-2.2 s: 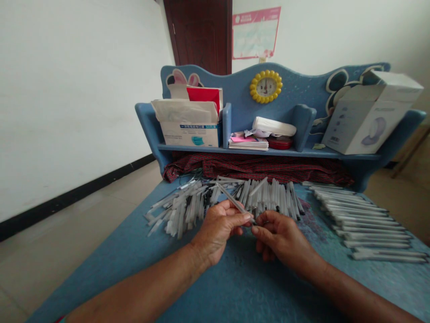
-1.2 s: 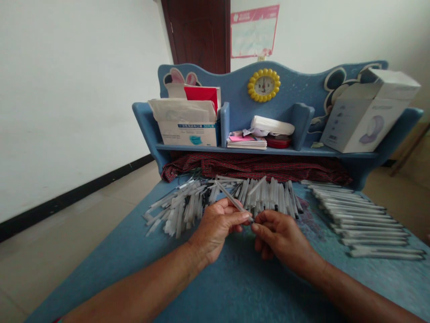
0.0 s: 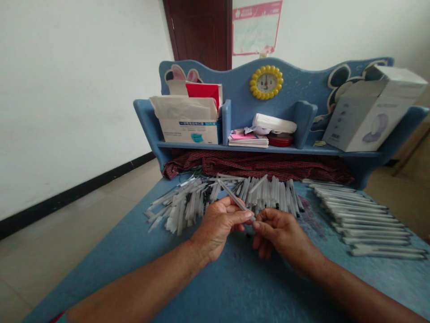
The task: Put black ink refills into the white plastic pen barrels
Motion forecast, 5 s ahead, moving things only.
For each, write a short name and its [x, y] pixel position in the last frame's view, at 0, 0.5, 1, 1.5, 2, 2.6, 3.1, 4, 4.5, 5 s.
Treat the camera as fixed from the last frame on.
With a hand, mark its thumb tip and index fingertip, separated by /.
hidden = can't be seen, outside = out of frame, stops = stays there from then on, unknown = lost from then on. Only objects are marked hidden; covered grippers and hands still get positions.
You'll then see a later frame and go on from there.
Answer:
small black pen end plug: [254, 220] [244, 236] [250, 230] [258, 222] [256, 220] [254, 220] stops
left hand: [252, 213]/[245, 207] [245, 209]/[240, 206] [239, 203]/[237, 201] [241, 204]/[239, 203] [245, 207]/[239, 203] [248, 211]/[242, 203] stops
right hand: [251, 221]/[255, 228] [248, 240]/[249, 241] [254, 240]/[254, 250] [261, 222]/[258, 223] [257, 226]/[259, 225] [253, 227]/[258, 225] [254, 226]/[259, 225] [255, 219]/[255, 232] [252, 223]/[254, 232] [256, 216]/[255, 228]

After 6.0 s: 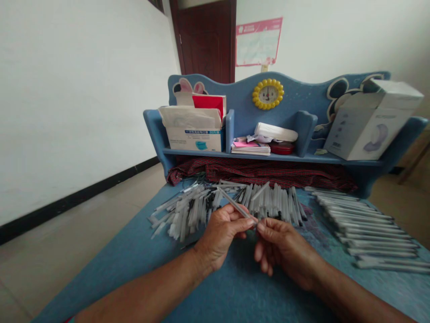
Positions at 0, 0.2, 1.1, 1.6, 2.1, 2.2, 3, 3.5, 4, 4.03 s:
translucent white pen barrel: [237, 206] [237, 206] [237, 207] [239, 205] [239, 206] [239, 206] [238, 208] [239, 206] [270, 181] [271, 180]
left hand: [254, 221]/[249, 214] [254, 221]/[249, 213] [254, 220]/[249, 213] [247, 208]/[245, 212] [244, 206]/[244, 208] [243, 207]/[244, 207] [246, 214]/[249, 211] [246, 216]/[250, 214] [241, 197]/[239, 201] [242, 197]/[239, 201]
right hand: [258, 225]/[258, 237] [259, 222]/[255, 236] [260, 223]/[258, 235] [261, 222]/[259, 236] [263, 223]/[259, 237] [263, 223]/[259, 238] [261, 224]/[262, 239] [261, 228]/[255, 245] [281, 199]/[279, 211] [281, 199]/[279, 210]

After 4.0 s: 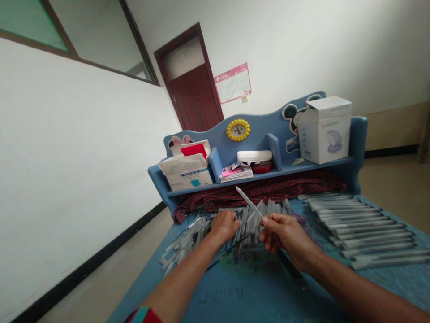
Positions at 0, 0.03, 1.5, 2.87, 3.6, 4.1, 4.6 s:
translucent white pen barrel: [251, 204] [251, 203] [244, 223] [241, 234] [244, 234] [250, 227] hidden
clear pen cap: hidden hidden [221, 215] [230, 227] [233, 228] [243, 226] hidden
left hand: [239, 222]/[238, 226] [239, 221]/[238, 226] [222, 215]/[220, 215] [230, 220]/[228, 224] [231, 221]/[230, 225] [242, 221]/[243, 226] [247, 230]/[249, 231]
right hand: [261, 218]/[263, 229] [261, 218]/[264, 228] [260, 233]/[264, 240] [256, 245]/[262, 256] [258, 242]/[262, 252] [265, 234]/[265, 236] [368, 220]/[364, 224]

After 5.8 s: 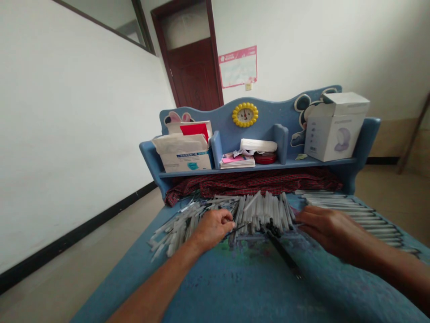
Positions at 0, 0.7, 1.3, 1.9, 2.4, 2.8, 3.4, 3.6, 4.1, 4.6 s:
translucent white pen barrel: hidden [236, 215] [237, 221] [237, 223] stops
black ink refill: hidden hidden hidden hidden hidden [279, 245] [266, 266] [255, 291] [255, 285] [250, 283]
left hand: [235, 225]/[234, 227] [231, 228]/[231, 229] [238, 213]/[237, 218] [239, 217]/[234, 220] [240, 219]/[235, 222] [239, 217]/[234, 220] [238, 218]/[238, 224] stops

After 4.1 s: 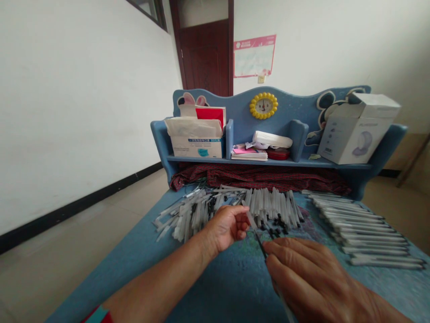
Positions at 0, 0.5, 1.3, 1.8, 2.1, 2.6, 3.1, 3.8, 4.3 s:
translucent white pen barrel: [249, 215] [247, 215] [246, 216] [235, 204] [233, 198] [237, 202] [240, 206] [245, 211] [251, 215]
black ink refill: [274, 274] [268, 271] [267, 267] hidden hidden hidden hidden hidden hidden
small black pen end plug: hidden hidden hidden hidden hidden hidden [271, 223] [267, 231] [263, 225]
left hand: [249, 210]/[248, 216] [248, 209]/[246, 215] [248, 212]/[246, 219] [232, 196]/[232, 198] [231, 195]/[232, 197] [235, 197]/[235, 200] [239, 201]/[240, 205] [244, 204]/[246, 209] [249, 207]/[247, 212]
right hand: [283, 278]/[267, 270] [272, 265]/[260, 266] [268, 266]/[260, 267] [275, 215]/[272, 216] [294, 226]/[295, 232] [284, 229]/[284, 233] [271, 231]/[274, 226] [265, 240]/[266, 236] [262, 235]/[264, 231]

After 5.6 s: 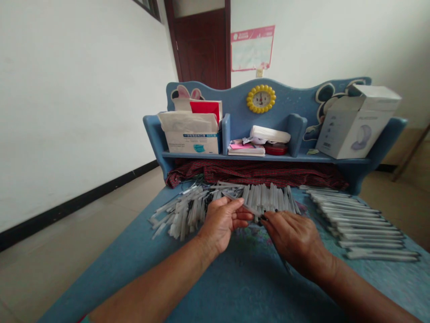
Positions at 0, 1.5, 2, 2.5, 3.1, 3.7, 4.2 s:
translucent white pen barrel: [243, 206] [245, 205] [243, 203] [244, 204] [242, 203] [244, 198] [244, 198]
left hand: [244, 201]/[243, 205] [248, 202]/[246, 204] [247, 200]/[244, 203] [246, 200]/[243, 202] [245, 200]/[243, 202] [247, 198]/[243, 196] [245, 202]/[242, 194]
right hand: [267, 223]/[264, 223] [266, 211]/[264, 229] [261, 219]/[264, 228] [261, 220]/[266, 228] [260, 220]/[263, 234] [268, 216]/[266, 231] [270, 216]/[269, 232]

